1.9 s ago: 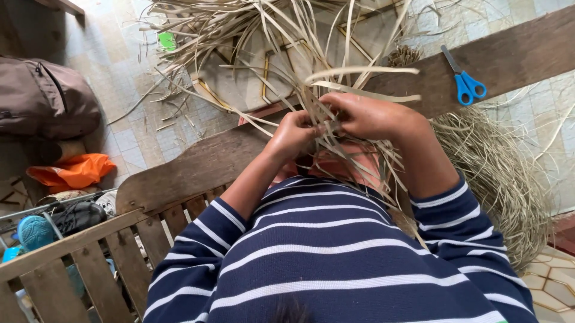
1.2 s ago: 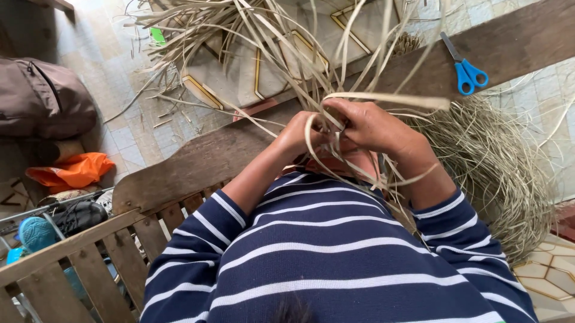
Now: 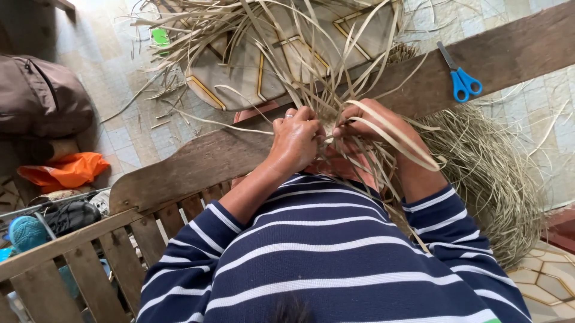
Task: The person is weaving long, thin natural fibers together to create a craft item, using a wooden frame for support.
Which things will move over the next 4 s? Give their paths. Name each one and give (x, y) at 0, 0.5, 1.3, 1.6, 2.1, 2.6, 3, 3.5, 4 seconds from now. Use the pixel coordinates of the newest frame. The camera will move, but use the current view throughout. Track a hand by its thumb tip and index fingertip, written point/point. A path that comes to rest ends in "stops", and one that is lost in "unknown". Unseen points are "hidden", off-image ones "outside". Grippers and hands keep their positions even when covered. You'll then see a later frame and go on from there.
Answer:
woven straw piece with long loose strands: (330, 129) (323, 112) (323, 124) (328, 121) (321, 129) (326, 123) (320, 124) (322, 126) (326, 126)
left hand: (323, 142)/(319, 140) (316, 123)/(317, 121) (325, 116)/(319, 121) (334, 124)/(327, 128) (338, 126)/(332, 134) (336, 107)/(329, 127) (332, 148)/(342, 137) (318, 138)/(308, 140) (325, 143)/(315, 145)
right hand: (334, 137)/(345, 134) (335, 127)/(339, 115) (322, 145)/(322, 143) (339, 122)/(338, 117) (291, 139)/(306, 136) (334, 128)/(334, 120) (328, 128)/(331, 124) (325, 119)/(325, 112) outside

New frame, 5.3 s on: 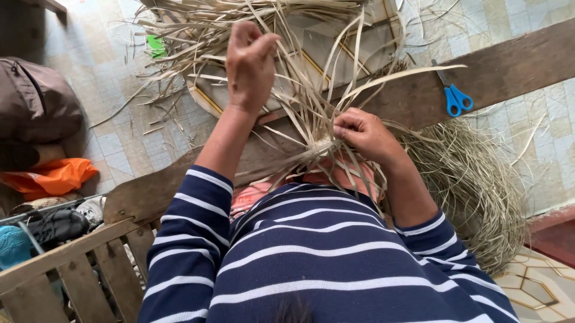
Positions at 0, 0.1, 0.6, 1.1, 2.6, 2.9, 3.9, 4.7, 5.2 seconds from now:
woven straw piece with long loose strands: (325, 144) (326, 143) (329, 139) (329, 145) (337, 145) (336, 140) (339, 140) (338, 136) (343, 137)
left hand: (271, 41)/(275, 46) (234, 13)/(241, 18) (316, 152)/(316, 151) (322, 151)/(320, 150) (330, 158)/(328, 156) (330, 162)/(327, 158) (336, 152)/(336, 150) (331, 146)/(329, 141) (338, 149)/(336, 145)
right hand: (334, 130)/(333, 135) (338, 135)/(340, 141) (334, 129)/(329, 126) (332, 147)/(341, 144) (332, 160)/(343, 176) (334, 164)/(345, 174) (343, 165)/(340, 163) (333, 161)/(348, 167) (349, 132)/(349, 134)

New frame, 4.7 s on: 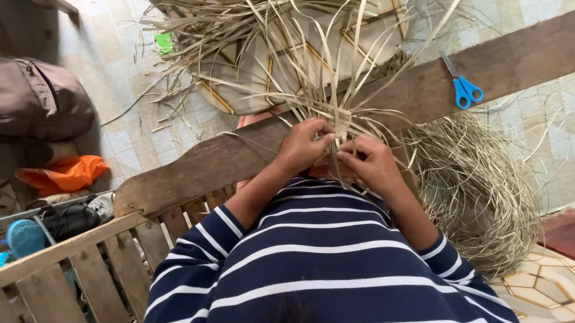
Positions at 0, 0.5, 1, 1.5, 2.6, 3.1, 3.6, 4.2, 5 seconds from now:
left hand: (335, 137)/(332, 133) (342, 141)/(340, 136) (335, 137)/(338, 133) (337, 137)/(338, 132) (338, 143)/(336, 137) (340, 135)/(337, 133) (337, 133)/(332, 133) (339, 148)/(337, 145) (341, 144)/(339, 141)
right hand: (337, 152)/(352, 159) (352, 122)/(353, 125) (335, 126)/(340, 123) (340, 119)/(343, 113) (341, 118)/(348, 116) (335, 154)/(338, 147) (336, 156)/(338, 154) (340, 119)/(338, 121) (358, 142)/(353, 145)

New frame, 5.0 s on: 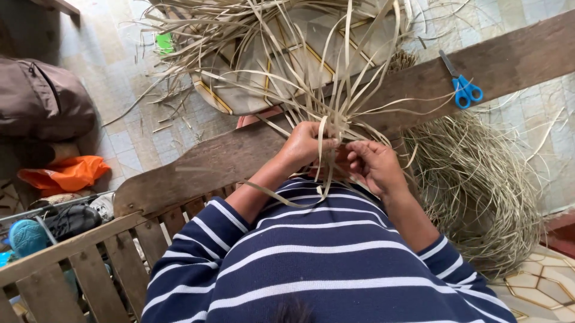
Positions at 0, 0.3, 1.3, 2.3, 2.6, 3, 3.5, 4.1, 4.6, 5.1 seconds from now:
woven straw piece with long loose strands: (338, 128) (341, 132) (336, 129) (330, 141) (333, 144) (331, 151) (328, 151) (326, 155) (320, 150) (319, 139)
left hand: (339, 145)/(336, 142) (344, 143)/(337, 148) (345, 146)/(329, 142) (319, 156)/(318, 141) (327, 179)/(325, 141) (327, 156)/(322, 153) (319, 157)/(315, 155) (315, 165)/(312, 162) (311, 159)/(313, 158) (317, 146)/(312, 148)
right hand: (355, 143)/(351, 146) (357, 136)/(356, 143) (349, 139)/(346, 131) (332, 132)/(333, 132) (334, 146)/(336, 152) (334, 157)/(341, 156) (326, 165)/(335, 154) (324, 168)/(336, 160) (324, 151)/(322, 149) (329, 127)/(326, 102)

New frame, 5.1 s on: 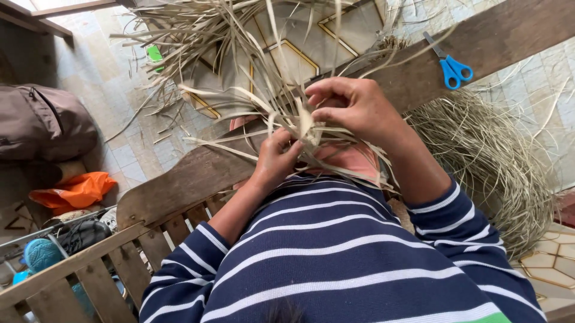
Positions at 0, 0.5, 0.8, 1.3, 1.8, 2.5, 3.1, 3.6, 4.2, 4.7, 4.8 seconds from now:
woven straw piece with long loose strands: (305, 133) (322, 132) (329, 135) (333, 136) (332, 133) (318, 126) (320, 128) (314, 125) (305, 126) (299, 132) (297, 137)
left hand: (306, 140)/(302, 142) (325, 138)/(324, 138) (330, 143)/(330, 141) (330, 141)/(332, 142) (333, 154)/(338, 148) (323, 140)/(320, 135) (323, 141)/(322, 136) (315, 132)/(310, 128) (312, 132)/(308, 99) (300, 143)/(274, 100) (278, 151)/(273, 144)
right hand: (312, 121)/(307, 95) (328, 140)/(325, 135) (334, 138)/(335, 134) (338, 167)/(334, 159) (337, 149)/(339, 141) (334, 140)/(342, 145) (317, 175)/(319, 163) (331, 135)/(329, 124) (270, 162)/(266, 154) (307, 132)/(306, 127) (308, 133)/(308, 127)

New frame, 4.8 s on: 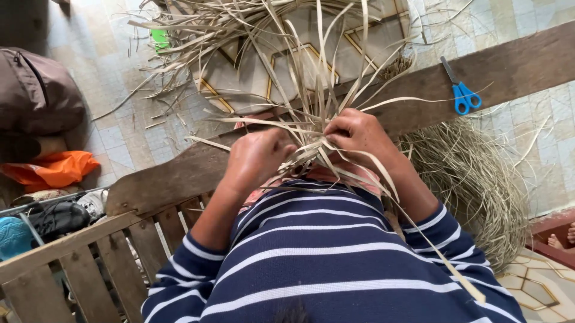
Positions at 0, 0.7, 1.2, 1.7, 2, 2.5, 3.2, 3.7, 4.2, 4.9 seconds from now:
woven straw piece with long loose strands: (316, 141) (331, 139) (335, 144) (337, 146) (334, 146) (334, 147) (326, 139) (342, 129) (351, 129) (354, 134)
left hand: (296, 153)/(290, 146) (329, 149)/(325, 145) (336, 162)/(340, 157) (341, 166)/(341, 163) (336, 164)/(336, 160) (334, 161)/(330, 156) (323, 145)/(323, 142) (337, 142)/(336, 136) (349, 139)/(348, 136) (351, 141)/(346, 140)
right hand: (327, 139)/(327, 133) (336, 177)/(337, 151) (340, 148)/(343, 145) (340, 155)/(341, 149) (344, 168)/(339, 164) (349, 186)/(340, 172) (332, 160)/(334, 152) (354, 149)/(355, 145) (369, 146)/(366, 148) (329, 171)/(331, 164)

